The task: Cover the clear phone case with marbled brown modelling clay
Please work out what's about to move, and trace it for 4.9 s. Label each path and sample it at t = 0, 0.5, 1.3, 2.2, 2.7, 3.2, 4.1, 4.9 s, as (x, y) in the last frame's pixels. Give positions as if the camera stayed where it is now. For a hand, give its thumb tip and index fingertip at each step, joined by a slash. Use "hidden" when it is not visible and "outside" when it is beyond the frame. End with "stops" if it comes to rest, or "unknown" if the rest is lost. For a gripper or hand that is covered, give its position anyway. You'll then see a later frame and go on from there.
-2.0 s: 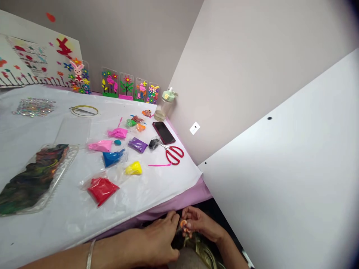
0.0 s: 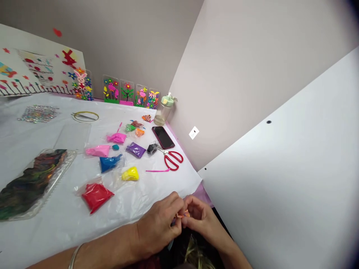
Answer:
orange streaked clay piece: (183, 215) (197, 207) (155, 172) (28, 139) (28, 144) (40, 141) (30, 149) (44, 179)
left hand: (177, 222)/(184, 220) (173, 233)/(181, 238) (153, 214)/(151, 210) (22, 138)/(35, 142) (33, 146)/(35, 146) (32, 148)/(32, 150) (11, 146)/(15, 153) (43, 155)/(40, 153)
right hand: (182, 222)/(185, 215) (199, 201)/(192, 201) (159, 166)/(154, 173) (26, 142)/(36, 138) (29, 141)/(40, 141) (31, 144)/(38, 137) (47, 137)/(56, 137) (52, 165)/(45, 159)

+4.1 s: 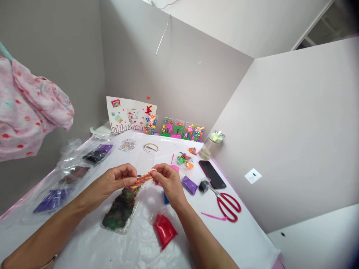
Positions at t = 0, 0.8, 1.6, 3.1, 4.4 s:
dark marbled brown clay: (120, 209) (120, 209) (121, 211) (118, 219) (114, 205)
orange streaked clay piece: (142, 179) (134, 201) (135, 202) (123, 217) hidden
clear phone case: (123, 214) (123, 214) (122, 213) (128, 191) (134, 221)
left hand: (138, 177)/(136, 181) (136, 180)/(133, 177) (138, 170)/(137, 178) (134, 166)/(133, 173) (119, 209)/(115, 209)
right hand: (151, 171)/(152, 171) (138, 189)/(136, 184) (146, 180)/(143, 174) (127, 215)/(130, 209) (129, 213)/(128, 214)

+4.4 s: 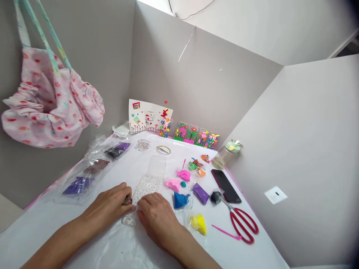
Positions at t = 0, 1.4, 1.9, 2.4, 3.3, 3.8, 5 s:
dark marbled brown clay: (128, 200) hidden hidden hidden (150, 181) (145, 183) (144, 190)
bag of yellow clay: (199, 223) (199, 223) (199, 223) (199, 223) (210, 220) (213, 178) (219, 188)
left hand: (132, 205)/(128, 204) (168, 187)/(187, 167) (142, 171)/(170, 153) (153, 174)/(174, 168) (162, 184)/(167, 188) (158, 183)/(162, 189) (144, 169)/(157, 174)
right hand: (141, 210)/(139, 211) (127, 205)/(153, 148) unknown

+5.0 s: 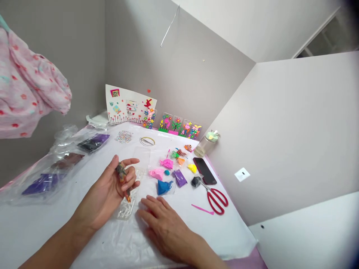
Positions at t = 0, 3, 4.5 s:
dark marbled brown clay: (123, 179) (176, 212) hidden
left hand: (123, 159)/(138, 163) (184, 226)/(175, 175) unknown

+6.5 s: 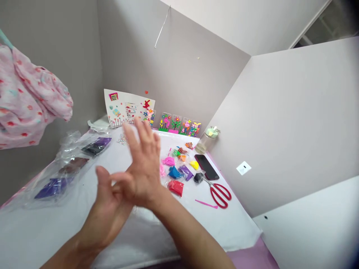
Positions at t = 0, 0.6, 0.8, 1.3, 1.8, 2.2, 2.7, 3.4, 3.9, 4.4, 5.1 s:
dark marbled brown clay: hidden (132, 173) (135, 175) (130, 180) (132, 189) (130, 193) (132, 194) (133, 196) (131, 196) (127, 197) (128, 195)
clear phone case: (128, 194) (128, 194) (128, 194) (128, 194) (128, 194) (127, 194) (127, 193) (123, 184) (121, 186) (124, 184) (125, 187)
left hand: (117, 163)/(152, 156) (119, 163)/(126, 159) (123, 180)/(122, 174) (121, 195)/(121, 191) (128, 206)/(123, 209) (133, 175)/(128, 167) (137, 176)/(131, 170) (140, 173)/(140, 164) (140, 171)/(142, 164) (138, 169)/(141, 162) (137, 171)/(139, 160)
right hand: (87, 179)/(115, 129) (140, 181)/(142, 180) (149, 170)/(152, 168) (141, 164)/(144, 167) (138, 171)/(135, 168) (140, 173)/(142, 167) (136, 173)/(137, 166) (134, 172)/(137, 172) (139, 165)/(138, 172) (140, 164)/(137, 173) (138, 170)/(139, 171)

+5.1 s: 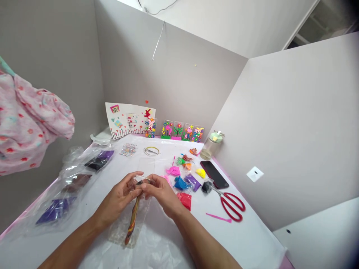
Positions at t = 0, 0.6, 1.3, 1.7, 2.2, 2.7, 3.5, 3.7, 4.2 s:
dark marbled brown clay: (134, 215) (135, 211) (141, 197) (141, 197) (139, 196) (144, 187) (144, 186) (143, 187) (141, 186)
clear phone case: (130, 217) (131, 211) (139, 197) (140, 198) (139, 196) (145, 187) (145, 184) (144, 185) (142, 185)
left hand: (142, 187)/(144, 174) (144, 192)/(145, 176) (144, 191)/(143, 176) (143, 189)/(145, 174) (142, 189)/(143, 174) (143, 192)/(146, 176) (141, 184)/(143, 188) (142, 191)/(141, 188) (140, 185)/(137, 189)

